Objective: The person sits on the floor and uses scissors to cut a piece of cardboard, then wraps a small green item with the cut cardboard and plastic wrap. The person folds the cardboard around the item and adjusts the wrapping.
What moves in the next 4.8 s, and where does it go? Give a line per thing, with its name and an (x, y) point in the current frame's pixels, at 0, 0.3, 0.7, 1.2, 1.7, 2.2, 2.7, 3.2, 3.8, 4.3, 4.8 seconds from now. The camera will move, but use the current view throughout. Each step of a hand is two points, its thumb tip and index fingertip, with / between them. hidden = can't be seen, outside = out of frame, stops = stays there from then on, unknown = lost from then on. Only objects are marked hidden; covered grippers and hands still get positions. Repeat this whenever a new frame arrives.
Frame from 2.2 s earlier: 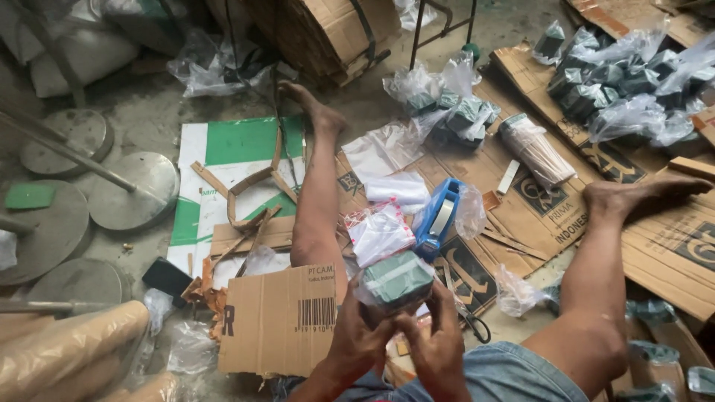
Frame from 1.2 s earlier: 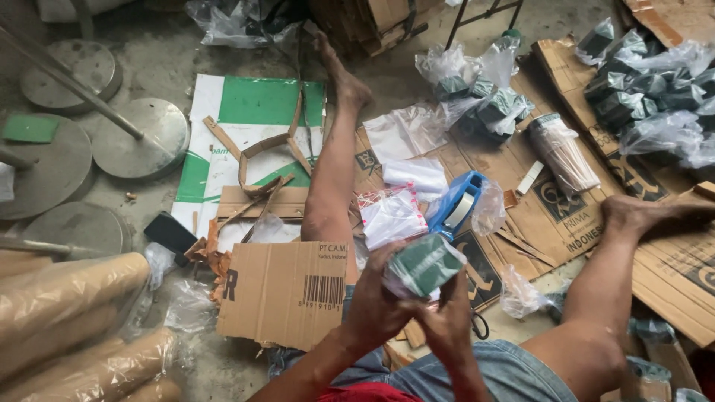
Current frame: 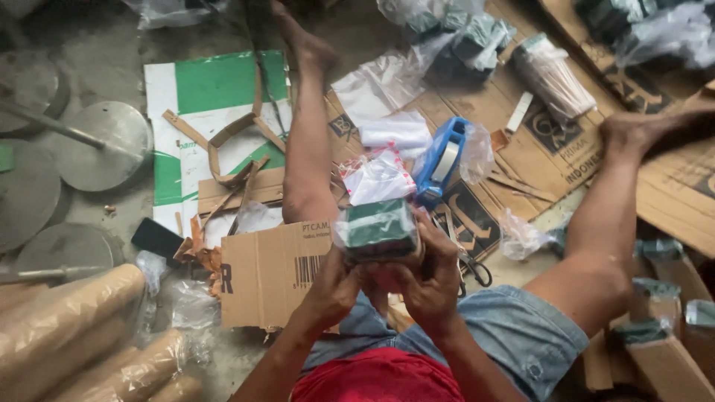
green plastic-wrapped item in a cardboard sleeve: (380, 238) (373, 244) (380, 259) (393, 272) (392, 280) (381, 288) (377, 272) (388, 283) (374, 288) (365, 283) (345, 272)
left hand: (367, 262)/(367, 231) (353, 261)/(362, 247) (352, 263)/(367, 262) (372, 265)/(366, 240) (362, 268)/(364, 252) (360, 274)/(352, 254) (386, 291)/(376, 259) (373, 263)/(375, 242) (369, 285)/(378, 248) (399, 314)/(389, 252) (383, 295)/(388, 257)
right hand: (390, 267)/(419, 231) (413, 258)/(415, 240) (408, 273)/(397, 214) (402, 309)/(410, 227) (409, 323)/(416, 234) (395, 329)/(419, 242) (403, 318)/(429, 234) (397, 335)/(430, 236) (387, 334)/(424, 249) (383, 328)/(424, 255) (377, 311)/(400, 275)

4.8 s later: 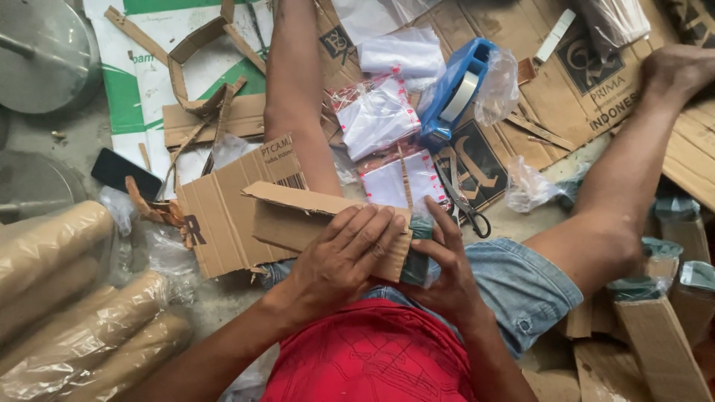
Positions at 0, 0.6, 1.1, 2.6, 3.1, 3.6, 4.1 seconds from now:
green plastic-wrapped item in a cardboard sleeve: (349, 234) (348, 231) (355, 238) (357, 243) stops
left hand: (393, 262)/(404, 222) (393, 265)/(406, 225) (394, 283)/(410, 224) (386, 284)/(414, 251) (386, 283)/(414, 250) (392, 289)/(400, 225) (389, 279)/(394, 218)
right hand: (383, 277)/(415, 242) (384, 281)/(416, 238) (383, 293)/(409, 218) (383, 290)/(399, 223) (385, 291)/(399, 225) (386, 290)/(404, 223) (388, 288)/(403, 211)

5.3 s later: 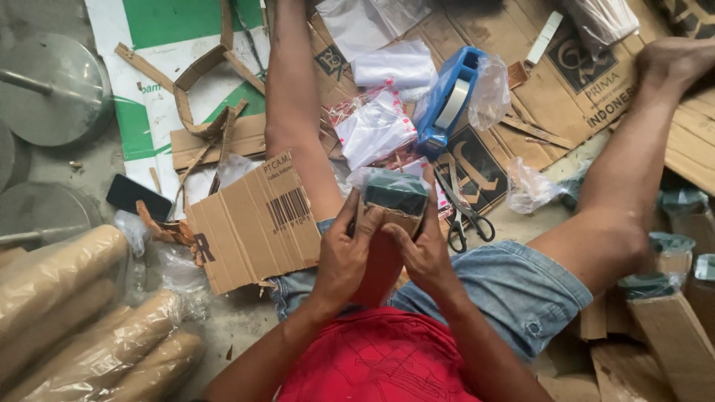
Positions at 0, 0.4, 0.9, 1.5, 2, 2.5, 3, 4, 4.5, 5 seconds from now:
green plastic-wrapped item in a cardboard sleeve: (387, 227) (391, 224) (391, 226) (378, 235) (382, 239) (377, 239) (377, 242) (375, 260) (365, 256) (347, 291)
left hand: (382, 210)/(362, 185) (379, 218)/(364, 191) (373, 223)/(360, 196) (381, 225)/(372, 202) (385, 219)/(387, 197) (373, 232)/(359, 203) (374, 244)/(356, 201) (373, 239)/(369, 200) (375, 234)/(375, 229) (375, 273)/(375, 269)
right hand: (385, 219)/(434, 163) (381, 213)/(424, 168) (377, 221)/(423, 166) (387, 209)/(382, 192) (397, 197)/(392, 183) (384, 229)/(407, 182) (374, 236)/(402, 192) (383, 234)/(414, 208) (389, 231)/(410, 207) (386, 319)/(389, 235)

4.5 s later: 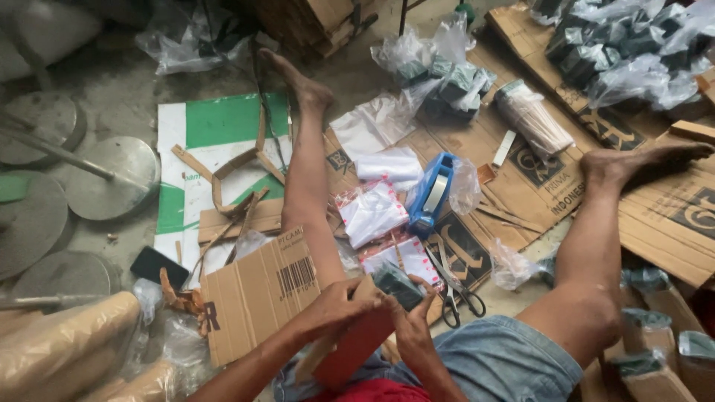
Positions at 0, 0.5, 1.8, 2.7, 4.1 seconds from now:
green plastic-wrapped item in a cardboard sleeve: (371, 319) (354, 352) (343, 352) (346, 336) (354, 306)
left hand: (380, 295)/(380, 294) (380, 333)/(379, 333) (381, 344)/(388, 331) (379, 367)/(385, 309) (370, 328)/(362, 276)
right hand: (392, 297)/(410, 277) (390, 384)/(392, 299) (379, 387)/(374, 327) (379, 375)/(380, 323) (397, 314)/(400, 268)

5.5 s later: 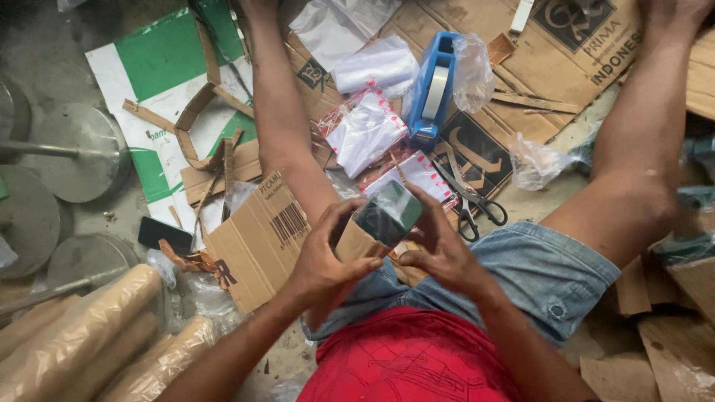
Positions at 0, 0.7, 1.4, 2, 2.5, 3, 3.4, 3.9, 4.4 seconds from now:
green plastic-wrapped item in a cardboard sleeve: (366, 239) (384, 247) (366, 241) (364, 255) (360, 279) (367, 292) (367, 306) (367, 285) (383, 276)
left hand: (382, 268)/(363, 203) (364, 250)/(361, 200) (350, 255)/(362, 234) (347, 279)/(351, 232) (356, 314)/(339, 250) (356, 303)/(346, 256) (352, 308)/(346, 278) (347, 289)/(340, 266) (361, 280)/(357, 255)
right hand: (389, 264)/(405, 183) (383, 292)/(384, 210) (362, 284)/(404, 210) (373, 296)/(390, 213) (375, 305)/(407, 239) (373, 321)/(408, 240) (376, 326)/(405, 251) (374, 316)/(398, 235) (361, 305)/(391, 217)

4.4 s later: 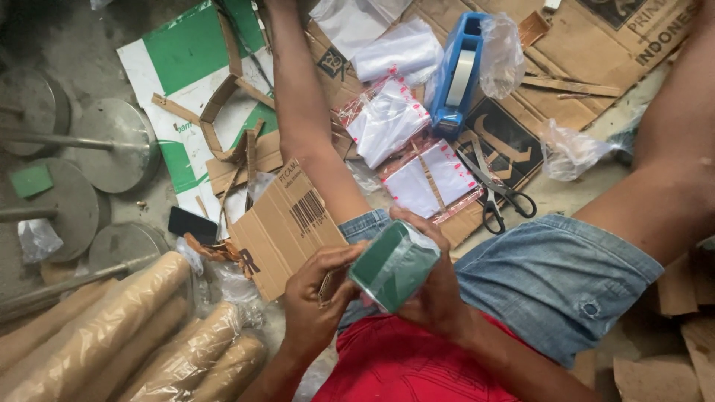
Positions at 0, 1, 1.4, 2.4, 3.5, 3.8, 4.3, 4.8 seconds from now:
green plastic-wrapped item in a cardboard sleeve: (387, 271) (387, 291) (411, 268) (376, 249) (388, 247) (389, 246) (391, 249) (397, 248)
left hand: (363, 275)/(359, 249) (352, 294)/(352, 286) (376, 294)/(362, 288) (344, 262)/(345, 257) (360, 272)/(353, 222) (356, 263)/(355, 218) (347, 257)/(357, 221) (379, 260)/(366, 239)
right hand: (362, 300)/(396, 211) (381, 288)/(419, 252) (407, 270)/(403, 238) (391, 276)/(392, 211) (395, 266)/(420, 185) (390, 266)/(421, 183) (394, 271)/(414, 215) (386, 274)/(398, 225)

